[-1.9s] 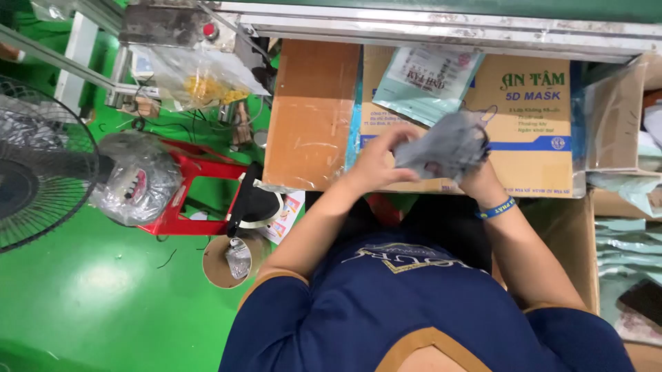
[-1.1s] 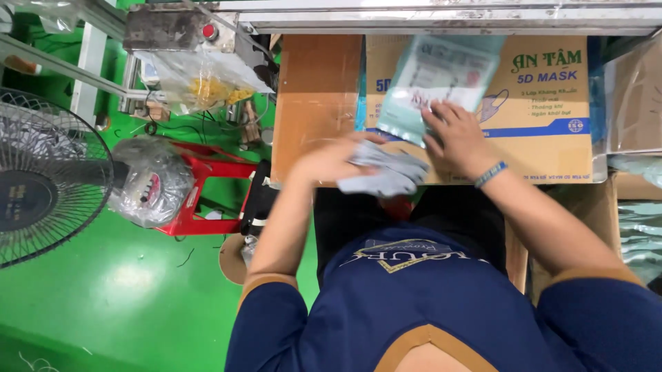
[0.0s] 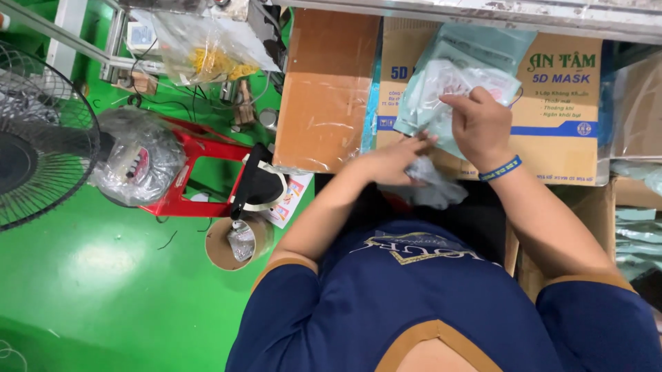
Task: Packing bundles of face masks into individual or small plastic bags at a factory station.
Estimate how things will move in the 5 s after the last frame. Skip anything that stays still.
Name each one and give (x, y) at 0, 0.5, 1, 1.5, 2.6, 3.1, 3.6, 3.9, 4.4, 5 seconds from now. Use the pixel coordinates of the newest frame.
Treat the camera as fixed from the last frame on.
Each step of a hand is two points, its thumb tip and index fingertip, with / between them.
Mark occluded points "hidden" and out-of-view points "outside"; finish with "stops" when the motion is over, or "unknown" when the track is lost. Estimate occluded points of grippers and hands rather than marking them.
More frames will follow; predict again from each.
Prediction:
bundle of grey face masks: (430, 186) (416, 146) (438, 125) (374, 92) (365, 141) (449, 173) (453, 136) (483, 117) (502, 110) (466, 190)
teal printed plastic bag: (465, 101) (486, 97) (526, 82) (511, 112) (517, 109) (523, 105) (535, 134) (562, 124) (508, 104) (467, 179)
left hand: (415, 188)/(427, 166) (413, 140)/(412, 125) (435, 129)/(438, 121) (368, 109)/(369, 91) (357, 141)/(359, 133) (447, 170)/(468, 130) (445, 132)/(447, 120) (471, 123)/(465, 113) (465, 137)/(479, 128) (459, 163)/(461, 119)
right hand: (458, 105)/(444, 99) (456, 127)/(453, 107) (437, 147)/(445, 108) (447, 120)/(460, 95) (446, 150)/(447, 133) (493, 125)/(496, 117) (505, 128)/(492, 120) (468, 131)/(482, 93) (469, 142)/(478, 106) (480, 162)/(475, 158)

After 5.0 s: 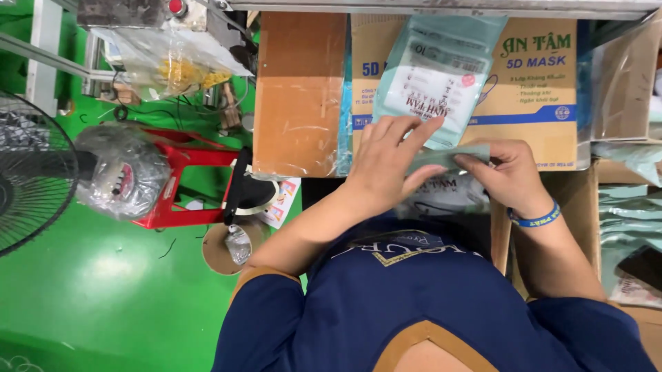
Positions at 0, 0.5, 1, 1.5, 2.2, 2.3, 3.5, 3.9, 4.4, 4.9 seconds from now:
bundle of grey face masks: hidden hidden hidden outside (397, 64) (394, 98) (361, 152) (402, 184) (391, 163) (394, 119)
teal printed plastic bag: (429, 91) (429, 91) (429, 91) (429, 91) (429, 91) (429, 91) (429, 91) (425, 87) (428, 102) (465, 103)
left hand: (438, 168)/(437, 123) (417, 170)/(407, 166) (386, 78)/(385, 45) outside (377, 90)/(360, 38) (382, 131)/(370, 51) (341, 165)/(352, 139) (393, 182)/(402, 152) (377, 174)/(386, 155) (385, 133)/(391, 108)
right hand: (461, 161)/(456, 157) (479, 161)/(475, 158) (558, 53)/(554, 52) (560, 44)/(550, 46) (410, 108)/(414, 83) (403, 128)/(415, 101) (401, 151)/(401, 137) (422, 139)/(424, 134) (422, 117)/(409, 113) (397, 130)/(401, 95)

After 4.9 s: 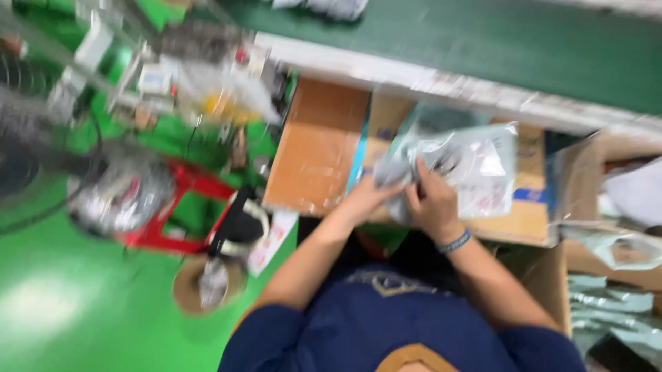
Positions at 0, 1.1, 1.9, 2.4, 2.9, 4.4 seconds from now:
bundle of grey face masks: (409, 178) (442, 246) (442, 254) (467, 254) outside hidden
teal printed plastic bag: (468, 170) (464, 240) (475, 255) (498, 256) outside hidden
bundle of grey face masks: (333, 8) (333, 8) (333, 8) (333, 8) (333, 8) (424, 137)
left hand: (401, 187)/(406, 169) (426, 216)/(430, 181) (403, 222)/(398, 217) (401, 210)/(410, 201) (364, 179)/(363, 177) (411, 146)/(410, 94)
right hand: (411, 185)/(418, 158) (439, 223)/(435, 213) (474, 233)/(472, 228) (507, 276)/(525, 236) (615, 166)/(603, 160) (430, 164)/(435, 148)

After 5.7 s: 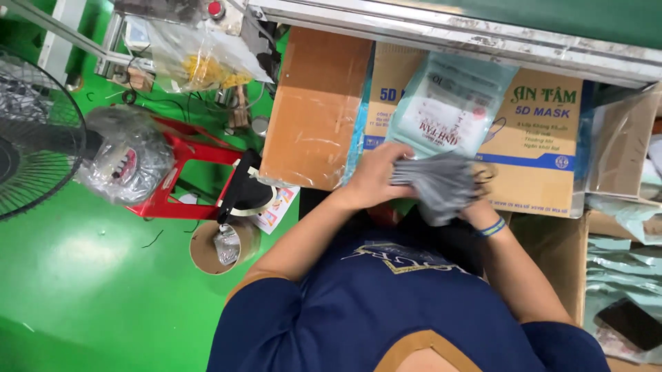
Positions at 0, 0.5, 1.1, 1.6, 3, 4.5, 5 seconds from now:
bundle of grey face masks: (440, 186) (336, 115) (423, 211) (410, 154) (455, 215) hidden hidden
teal printed plastic bag: (443, 112) (445, 111) (449, 114) (471, 134) (468, 203) hidden hidden
left hand: (409, 182)/(410, 147) (325, 118)/(320, 105) (401, 201)/(411, 194) (387, 152)/(396, 137) (428, 183)/(437, 173) (432, 155)/(434, 147) unknown
right hand: (427, 184)/(423, 164) (437, 147)/(440, 144) (451, 141)/(448, 130) (453, 146)/(442, 130) (487, 172)/(483, 168) unknown

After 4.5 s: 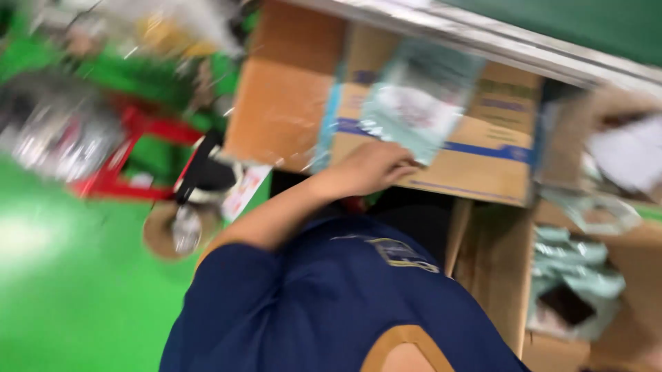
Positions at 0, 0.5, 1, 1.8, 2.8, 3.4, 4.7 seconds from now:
bundle of grey face masks: hidden hidden outside (379, 179) (377, 173) (387, 219) (411, 197)
teal printed plastic bag: (416, 106) (416, 106) (416, 106) (416, 106) (416, 106) (415, 129) (412, 192)

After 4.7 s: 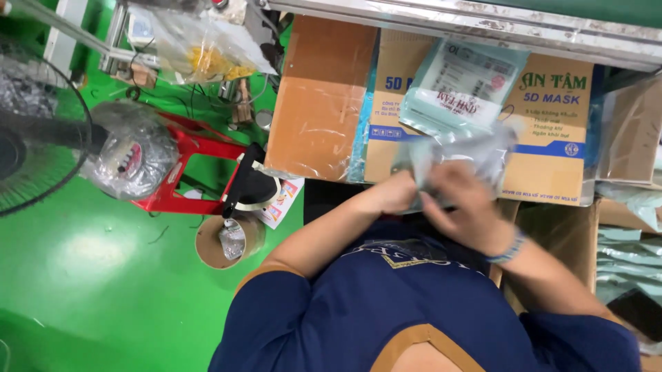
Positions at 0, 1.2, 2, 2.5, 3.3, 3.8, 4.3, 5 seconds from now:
bundle of grey face masks: (460, 165) (477, 215) (453, 177) hidden hidden hidden hidden hidden
teal printed plastic bag: (460, 163) (472, 206) (436, 167) hidden hidden hidden hidden hidden
bundle of grey face masks: hidden hidden outside outside (432, 68) (420, 160) (425, 179) (411, 172)
left hand: (439, 177)/(451, 171) (435, 189)/(431, 182) (409, 148)/(406, 139) (355, 5)/outside (437, 75)/(430, 46) (414, 184)/(416, 130) (417, 183)/(421, 143) (398, 178)/(409, 156)
right hand: (428, 187)/(435, 144) (511, 181)/(508, 172) (486, 178)/(481, 149) (635, 112)/(621, 121) (408, 120)/(452, 52) (430, 169)/(432, 142) (428, 186)/(431, 156) (444, 141)/(448, 133)

